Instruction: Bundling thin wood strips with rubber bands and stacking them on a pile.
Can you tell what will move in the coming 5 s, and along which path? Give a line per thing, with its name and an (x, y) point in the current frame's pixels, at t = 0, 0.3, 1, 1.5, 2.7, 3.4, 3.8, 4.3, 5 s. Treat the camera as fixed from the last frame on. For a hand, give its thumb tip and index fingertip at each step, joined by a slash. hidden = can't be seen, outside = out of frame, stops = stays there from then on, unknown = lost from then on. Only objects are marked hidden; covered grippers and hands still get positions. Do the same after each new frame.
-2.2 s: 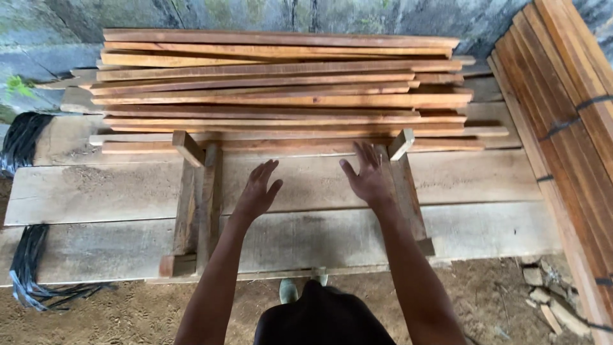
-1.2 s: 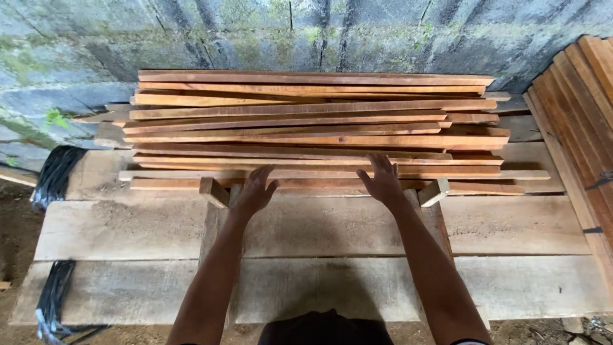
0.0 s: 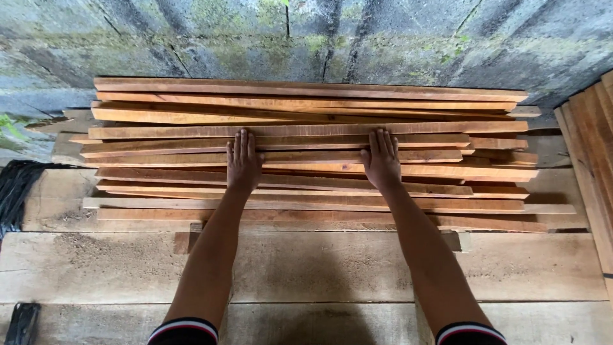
light tan wood strip: (275, 157) (275, 157) (276, 173) (277, 183) (306, 259) (307, 295) (303, 277) (311, 261) (310, 265)
left hand: (263, 157)/(251, 134) (261, 161)/(251, 144) (244, 153)/(229, 140) (246, 188)/(244, 173) (260, 259)/(248, 248) (273, 295)/(251, 282) (268, 280)/(261, 268) (268, 264)/(266, 251) (310, 271)/(320, 249)
right hand: (362, 149)/(371, 131) (356, 158)/(369, 137) (361, 160)/(372, 152) (366, 195)/(369, 181) (400, 252)/(409, 243) (370, 296)/(387, 275) (376, 279)/(379, 263) (371, 270)/(373, 258) (328, 279)/(326, 252)

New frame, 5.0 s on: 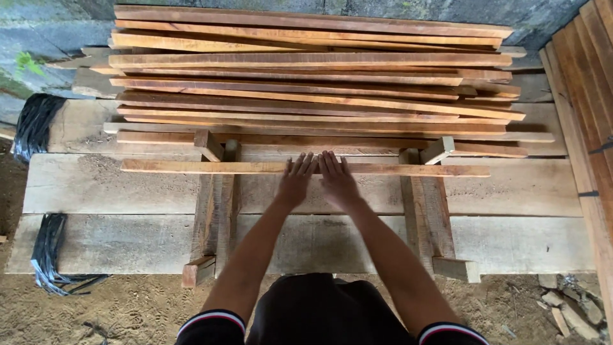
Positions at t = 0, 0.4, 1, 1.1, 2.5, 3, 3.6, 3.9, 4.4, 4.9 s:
long orange wood strip with a knot: (318, 98) (318, 98) (318, 98) (318, 98) (318, 98) (318, 98) (316, 96) (331, 99) (317, 106) (296, 136)
left hand: (306, 183)/(314, 159) (262, 175)/(255, 159) (261, 173)/(255, 166) (263, 171)/(256, 167) (263, 154)/(256, 159) (250, 108)/(248, 101) (262, 102)/(254, 87) (253, 102)/(249, 90) (250, 116)/(241, 102) (241, 140)/(238, 127)
right hand: (321, 182)/(319, 157) (371, 177)/(377, 160) (366, 170)/(374, 164) (366, 171)/(374, 165) (372, 155)/(378, 160) (374, 114)/(377, 105) (369, 107)/(370, 98) (372, 104)/(376, 96) (385, 114)/(390, 102) (392, 140)/(393, 127)

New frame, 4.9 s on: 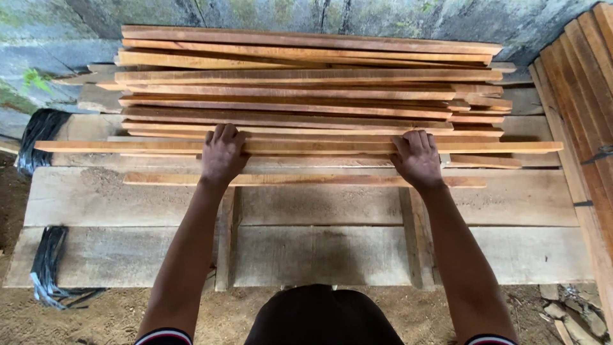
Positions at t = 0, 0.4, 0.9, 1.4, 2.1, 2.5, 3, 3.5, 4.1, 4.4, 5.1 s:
long orange wood strip with a knot: (300, 148) (309, 164) (313, 179) (310, 183) (314, 176) (314, 178) (312, 173) (314, 177) (312, 179) (312, 180) (312, 198)
left hand: (246, 152)/(244, 139) (236, 163)/(236, 161) (258, 185)/(241, 169) (261, 190)/(251, 175) (266, 180)/(258, 172) (260, 183)/(255, 173) (264, 176)/(253, 166) (269, 185)/(259, 171) (286, 190)/(283, 173) (285, 188)/(280, 174) (275, 199)/(270, 189)
right hand: (394, 151)/(394, 138) (399, 175)/(401, 162) (392, 190)/(399, 173) (382, 191)/(385, 175) (376, 186)/(376, 171) (379, 187)/(381, 175) (376, 180)/(378, 167) (375, 185)/(375, 172) (363, 188)/(372, 176) (362, 189)/(366, 176) (364, 206)/(369, 196)

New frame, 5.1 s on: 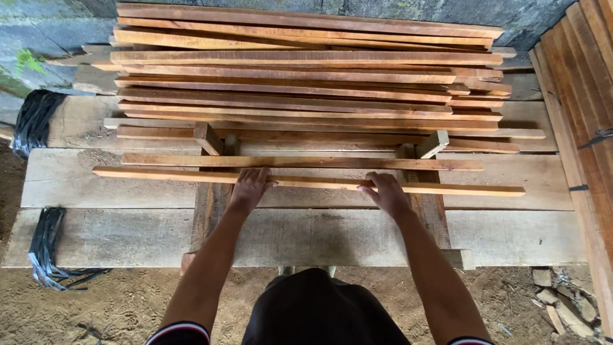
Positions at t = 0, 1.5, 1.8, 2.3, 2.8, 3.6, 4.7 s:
long orange wood strip with a knot: (309, 182) (310, 170) (305, 172) (304, 169) (305, 174) stops
left hand: (272, 183)/(268, 172) (287, 181)/(284, 152) (287, 182)/(268, 162) (272, 158)/(263, 164) (273, 152)/(266, 163) (279, 150)/(271, 160) (247, 113)/(241, 96)
right hand: (361, 190)/(366, 181) (343, 179)/(348, 154) (343, 183)/(355, 162) (346, 162)/(359, 168) (347, 151)/(357, 165) (347, 151)/(355, 160) (361, 118)/(366, 102)

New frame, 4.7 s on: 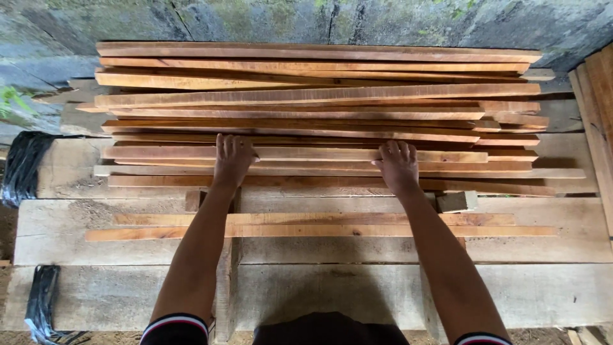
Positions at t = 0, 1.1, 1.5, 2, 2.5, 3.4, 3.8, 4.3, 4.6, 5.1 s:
brown wood strip: (296, 154) (305, 220) (308, 231) (310, 224) (312, 225) (312, 220) (309, 228) (312, 220) stops
left hand: (252, 158)/(244, 143) (258, 216)/(246, 201) (267, 234)/(255, 215) (267, 222)/(265, 208) (270, 227)/(266, 214) (267, 221)/(258, 209) (269, 230)/(258, 212) (270, 222)/(262, 206) (282, 228)/(265, 210) (311, 224)/(301, 211)
right hand: (378, 163)/(383, 149) (383, 224)/(400, 205) (387, 235)/(395, 216) (381, 229)/(383, 215) (381, 231)/(382, 217) (382, 230)/(386, 216) (379, 234)/(385, 214) (381, 228)/(382, 213) (359, 238)/(380, 219) (334, 226)/(344, 213)

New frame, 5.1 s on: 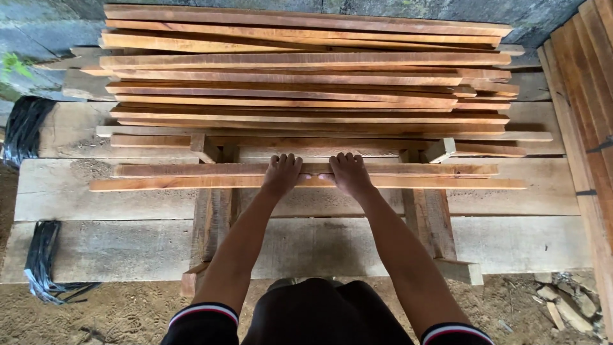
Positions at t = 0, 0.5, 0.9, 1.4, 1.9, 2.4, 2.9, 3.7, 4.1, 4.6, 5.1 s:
reddish-brown wood strip: (282, 92) (282, 92) (282, 92) (282, 92) (282, 92) (282, 92) (282, 92) (277, 92) (282, 93) (292, 92) (289, 125)
left hand: (304, 177)/(295, 164) (269, 176)/(252, 164) (272, 179)/(259, 163) (262, 189)/(260, 161) (271, 169)/(262, 166) (261, 155)/(255, 159) (247, 100)/(246, 105) (245, 101)/(239, 90) (232, 102)/(232, 85) (231, 91)/(223, 87) (245, 137)/(234, 115)
right hand: (326, 175)/(335, 164) (368, 178)/(379, 163) (362, 182)/(375, 159) (365, 191)/(371, 161) (362, 164)/(369, 165) (365, 155)/(372, 160) (371, 94)/(372, 94) (356, 104)/(366, 88) (361, 107)/(364, 88) (387, 91)/(391, 86) (380, 142)/(395, 119)

